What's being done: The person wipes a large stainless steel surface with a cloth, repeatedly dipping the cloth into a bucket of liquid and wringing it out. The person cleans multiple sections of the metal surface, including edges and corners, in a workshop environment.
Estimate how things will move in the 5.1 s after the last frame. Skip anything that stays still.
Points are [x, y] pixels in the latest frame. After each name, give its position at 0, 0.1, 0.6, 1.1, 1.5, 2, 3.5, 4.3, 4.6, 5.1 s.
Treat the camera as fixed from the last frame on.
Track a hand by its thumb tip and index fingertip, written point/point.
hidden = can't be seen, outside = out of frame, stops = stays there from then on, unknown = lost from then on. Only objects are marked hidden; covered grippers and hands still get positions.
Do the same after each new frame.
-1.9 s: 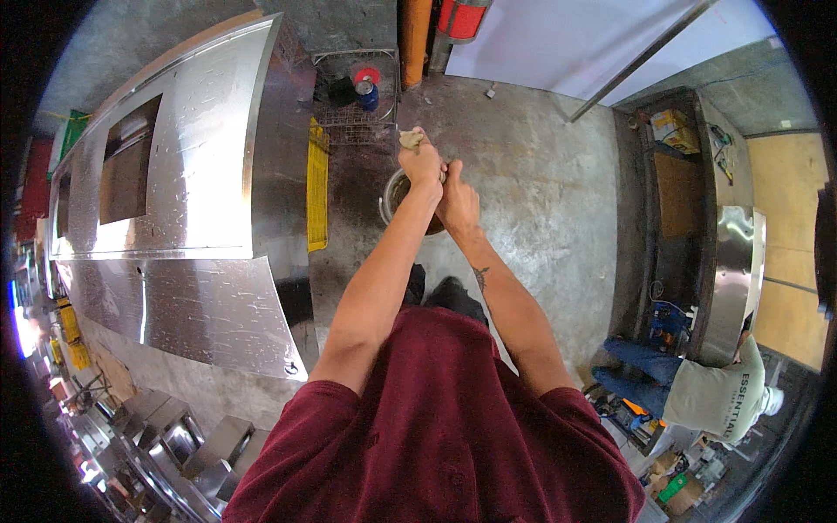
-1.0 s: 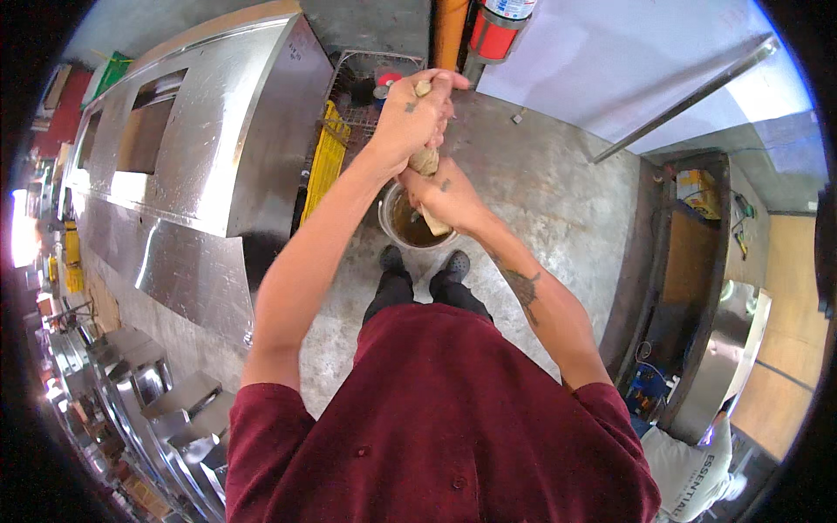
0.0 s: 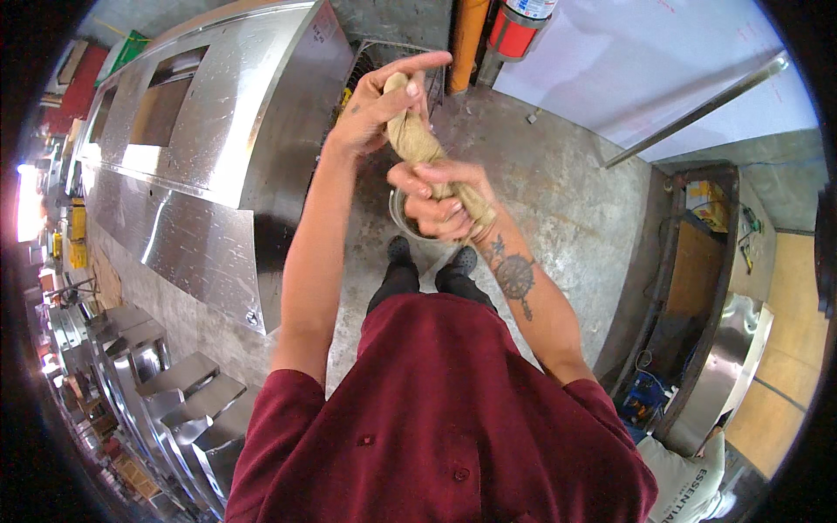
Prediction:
tan cleaning cloth: [424, 154] [419, 158] [438, 150] [429, 145] [431, 144] [449, 138] [352, 190] outside [283, 69] [325, 179]
left hand: [418, 81]/[434, 80] [413, 49]/[422, 91] [415, 76]/[432, 93] [390, 112]/[398, 112] [390, 113]/[398, 114] [427, 94]/[436, 108] [316, 158]/[312, 144] [303, 199]/[306, 188] [246, 272]/[254, 259] [183, 160]/[179, 151]
right hand: [423, 158]/[436, 184] [410, 164]/[425, 199] [411, 162]/[427, 149] [418, 148]/[441, 133] [421, 150]/[443, 130] [441, 162]/[460, 139] [384, 166]/[404, 151] [331, 16]/[337, 3] [298, 82]/[287, 61] [338, 151]/[337, 135]

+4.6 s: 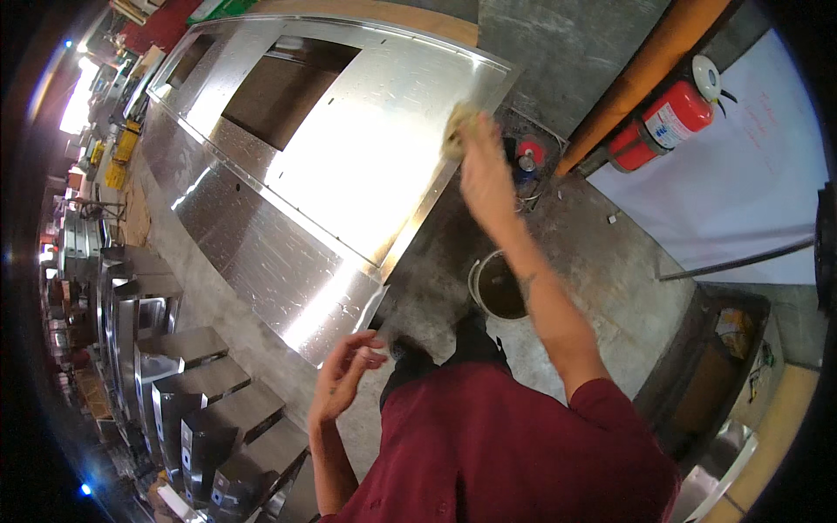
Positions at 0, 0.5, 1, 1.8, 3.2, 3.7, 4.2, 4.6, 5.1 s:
tan cleaning cloth: [459, 132] [471, 272] [449, 197] [427, 245] [458, 260] [426, 233] [480, 266] [359, 345] [430, 254]
left hand: [366, 345]/[372, 329] [306, 182]/[301, 167] [315, 185]/[305, 172] [291, 191]/[279, 185] [295, 183]/[280, 178] [320, 169]/[301, 159] [350, 165]/[330, 143] [354, 166]/[328, 138] [351, 157]/[323, 129]
right hand: [471, 155]/[467, 125] [495, 251]/[494, 230] [432, 212]/[451, 185] [419, 256]/[433, 223] [464, 265]/[460, 257] [416, 249]/[426, 213] [469, 278]/[473, 257] [357, 357]/[352, 336] [419, 275]/[425, 253]

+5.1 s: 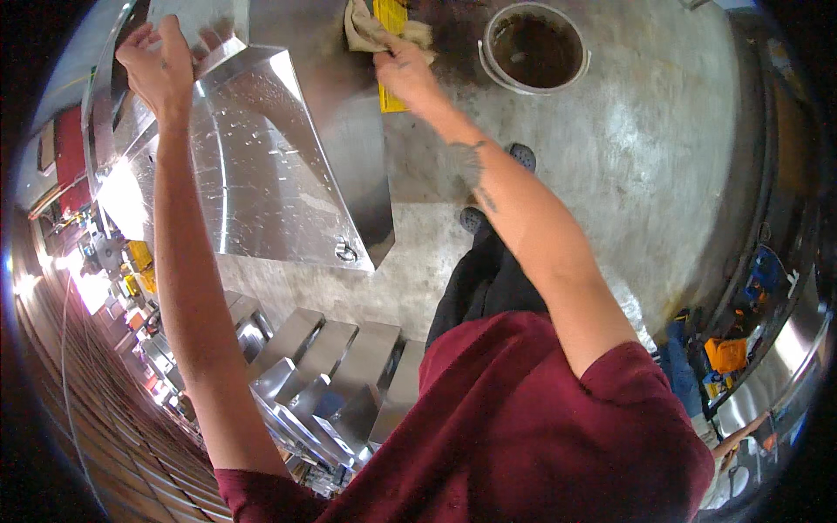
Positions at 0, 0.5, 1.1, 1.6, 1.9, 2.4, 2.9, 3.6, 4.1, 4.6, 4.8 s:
tan cleaning cloth: [382, 33] [405, 309] [382, 252] [477, 194] [296, 157] [253, 75] [173, 122] [176, 44] outside [162, 48] [135, 78]
left hand: [174, 14]/[146, 32] [173, 7]/[149, 24] [177, 0]/[150, 19] [141, 32]/[145, 37] [264, 196]/[269, 149] [260, 110]/[267, 90] [173, 155]/[177, 140] [116, 195]/[107, 169] [118, 127]/[117, 118] stops
right hand: [387, 64]/[378, 37] [419, 295]/[404, 268] [389, 268]/[371, 230] [486, 215]/[479, 187] [310, 166]/[307, 130] [234, 54]/outside [169, 125]/[164, 98] [144, 32]/outside outside [155, 59]/[155, 32] [123, 64]/[138, 41]

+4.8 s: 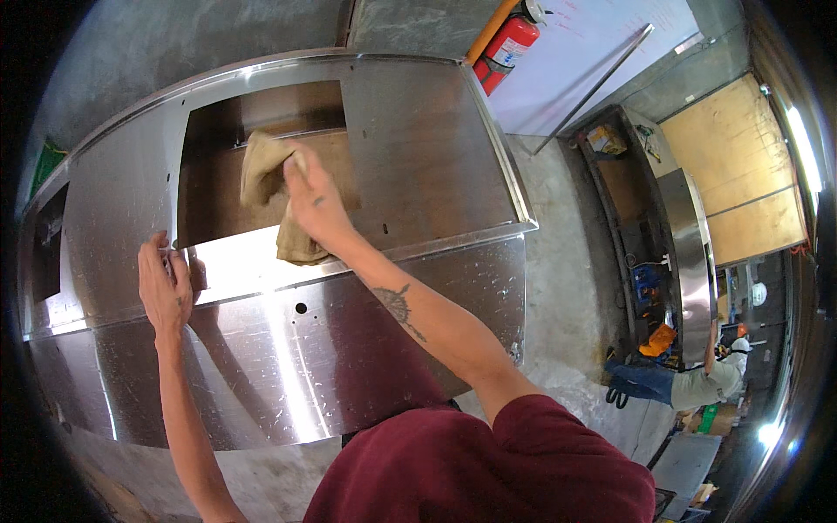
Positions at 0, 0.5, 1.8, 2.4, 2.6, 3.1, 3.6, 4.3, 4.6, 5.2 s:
tan cleaning cloth: [281, 194] [475, 109] [391, 79] [462, 57] [395, 49] [258, 63] [359, 66] [265, 81] [457, 184] [258, 249]
left hand: [169, 254]/[163, 235] [168, 253]/[163, 237] [177, 257]/[172, 240] [177, 257]/[170, 240] [181, 259]/[173, 239] [181, 258]/[169, 234] [194, 252]/[176, 228] [187, 249]/[172, 226] [186, 245]/[171, 223] [163, 241]/[156, 226]
right hand: [296, 164]/[296, 149] [454, 101]/[465, 82] [358, 85]/[368, 84] [448, 36]/[453, 29] [393, 53]/[399, 44] [258, 42]/[250, 41] [331, 71]/[333, 59] [284, 50]/[271, 40] [483, 194]/[469, 166] [231, 275]/[235, 255]

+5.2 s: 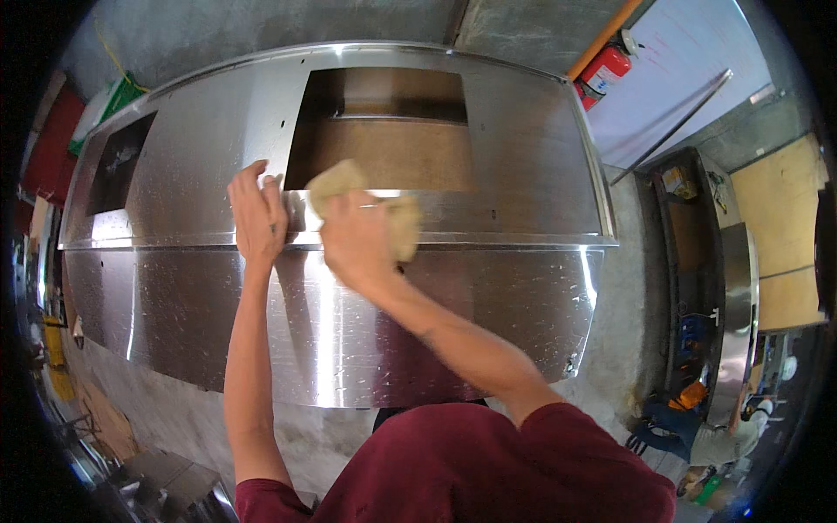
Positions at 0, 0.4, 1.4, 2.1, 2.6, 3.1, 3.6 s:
tan cleaning cloth: [364, 209] [442, 170] [336, 210] [168, 214] [270, 187] [119, 201] [338, 132]
left hand: [268, 180]/[261, 165] [200, 223]/[201, 211] [302, 459]/[311, 458] [88, 280]/[91, 270] [105, 206]/[104, 201] stops
right hand: [331, 228]/[339, 210] [464, 178]/[466, 164] [311, 226]/[327, 212] [161, 200]/[178, 194] [253, 183]/[270, 171] [117, 181]/[129, 174] [322, 109]/[346, 86]

